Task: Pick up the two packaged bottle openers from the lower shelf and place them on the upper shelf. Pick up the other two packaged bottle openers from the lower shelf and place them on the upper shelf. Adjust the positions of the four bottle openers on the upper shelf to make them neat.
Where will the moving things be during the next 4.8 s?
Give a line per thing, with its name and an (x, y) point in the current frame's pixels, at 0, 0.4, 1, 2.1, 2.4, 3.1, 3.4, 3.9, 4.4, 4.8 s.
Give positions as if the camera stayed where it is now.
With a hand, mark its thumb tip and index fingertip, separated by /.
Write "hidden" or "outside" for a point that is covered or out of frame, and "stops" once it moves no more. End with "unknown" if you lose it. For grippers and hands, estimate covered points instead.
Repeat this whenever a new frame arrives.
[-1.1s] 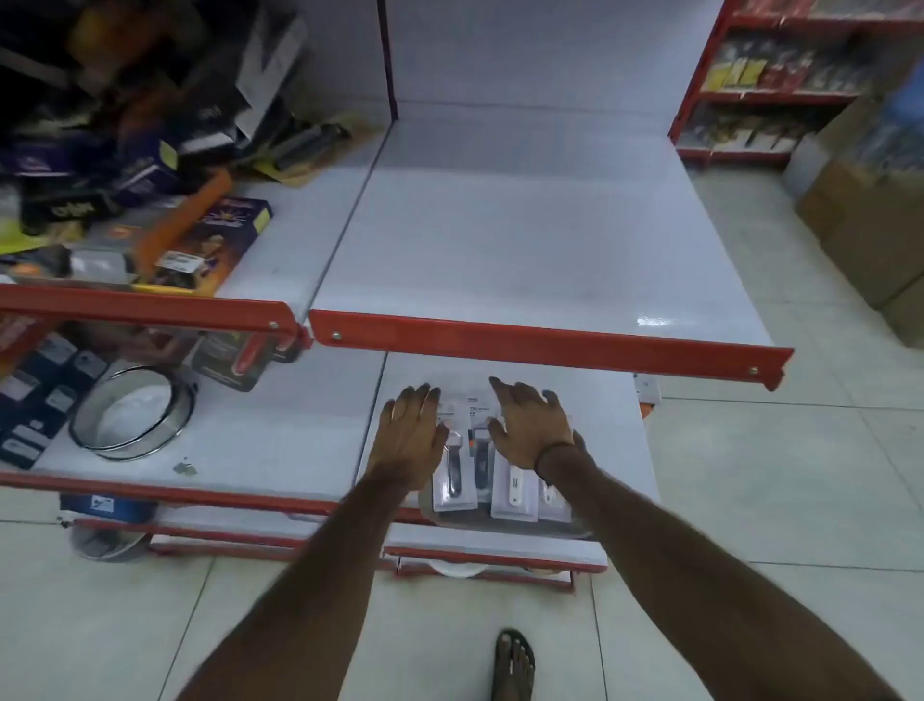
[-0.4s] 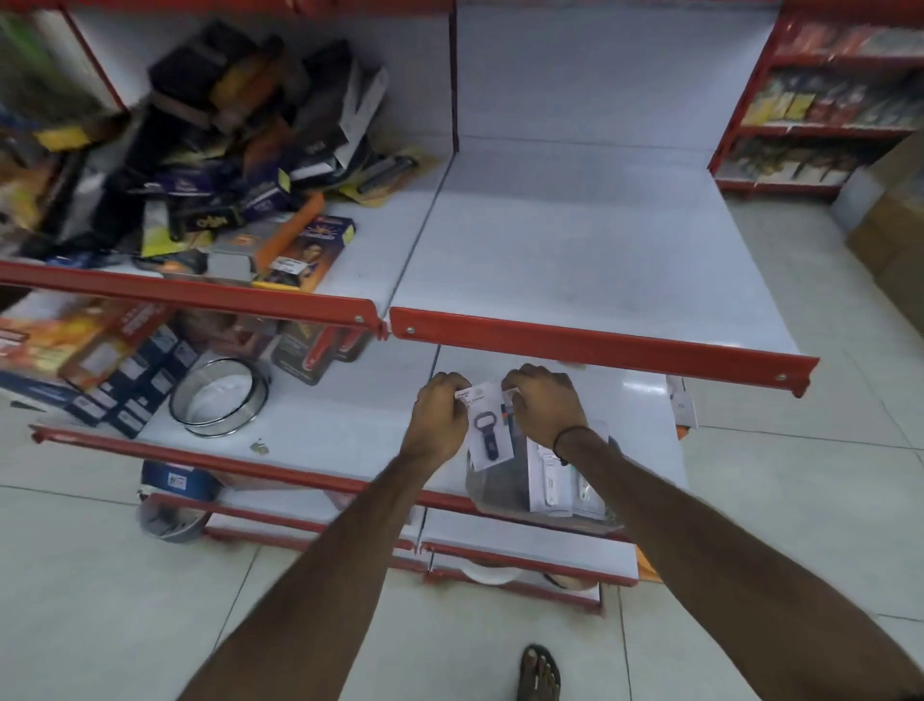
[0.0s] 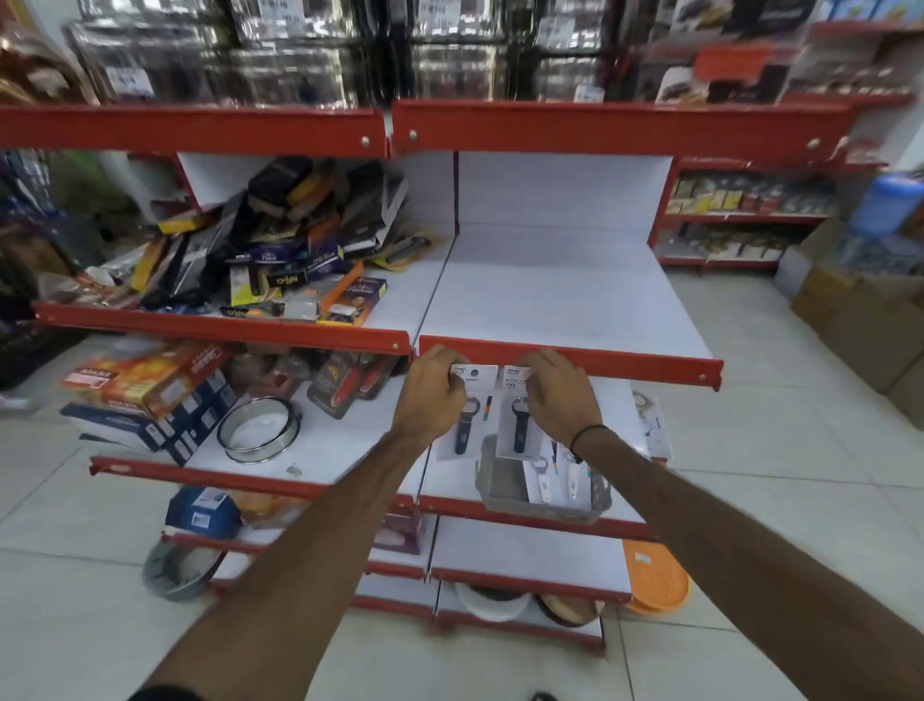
packaged black bottle opener: (465, 415) (492, 325) (507, 318) stops
packaged black bottle opener: (520, 415) (570, 327) (554, 319) (555, 327) stops
packaged white bottle opener: (543, 480) (543, 480) (543, 480) (543, 480) (543, 480) (543, 456) (540, 402) (598, 289) (610, 317) (607, 336)
packaged white bottle opener: (573, 480) (573, 480) (573, 480) (573, 480) (573, 480) (574, 455) (597, 416) (659, 286) (660, 315) (649, 333)
left hand: (448, 375)/(466, 363) (472, 277)/(492, 267) (500, 288)/(516, 285) (531, 443)/(531, 428) (538, 453)/(535, 424) (538, 428)/(552, 423) (527, 355)/(546, 354) (576, 244)/(597, 239) (605, 285)/(610, 283) (527, 309)/(530, 287)
right hand: (540, 376)/(522, 362) (584, 269)/(562, 267) (561, 277)/(544, 275) (572, 445)/(577, 428) (573, 450)/(574, 420) (582, 430)/(576, 423) (600, 367)/(591, 362) (675, 239)/(661, 235) (658, 277)/(649, 284) (572, 322)/(567, 297)

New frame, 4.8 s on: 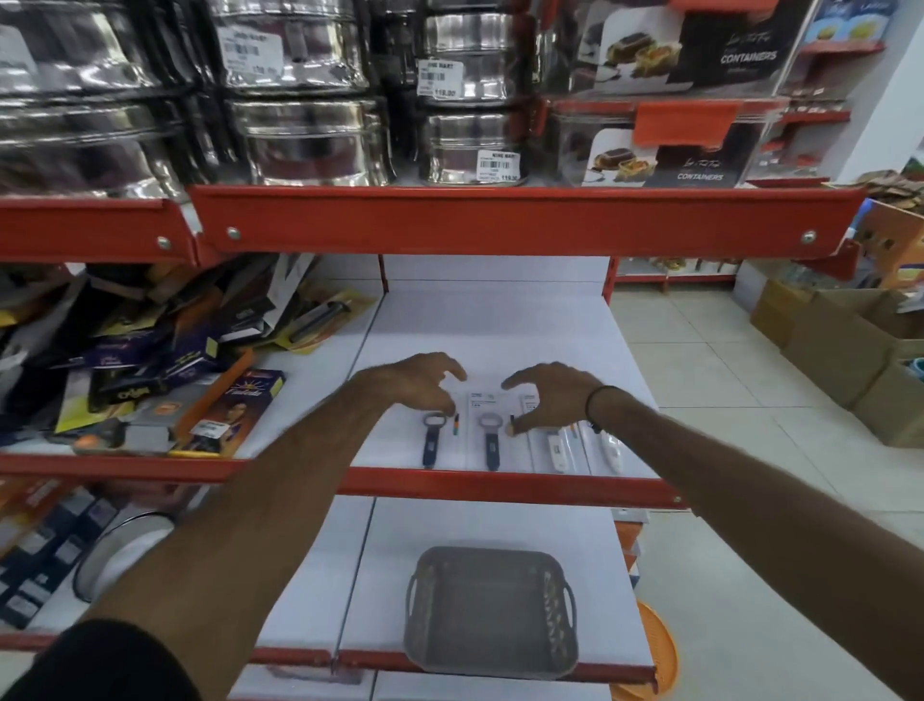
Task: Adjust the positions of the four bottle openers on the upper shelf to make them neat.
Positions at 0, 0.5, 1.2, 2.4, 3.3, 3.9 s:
packaged black bottle opener: (491, 431) (481, 434) (482, 434) (483, 434) (481, 453) (481, 453)
packaged white bottle opener: (556, 445) (556, 445) (553, 437) (534, 436) stops
packaged white bottle opener: (609, 449) (609, 449) (609, 449) (609, 449) (590, 436) (585, 435)
left hand: (453, 418)/(459, 380) (415, 461)/(431, 408) (478, 444)/(475, 400) (486, 462)/(480, 420) (534, 464)/(525, 418) (531, 464)/(525, 409)
right hand: (510, 434)/(506, 392) (491, 464)/(486, 419) (541, 445)/(526, 395) (533, 461)/(526, 414) (597, 463)/(580, 410) (587, 465)/(573, 405)

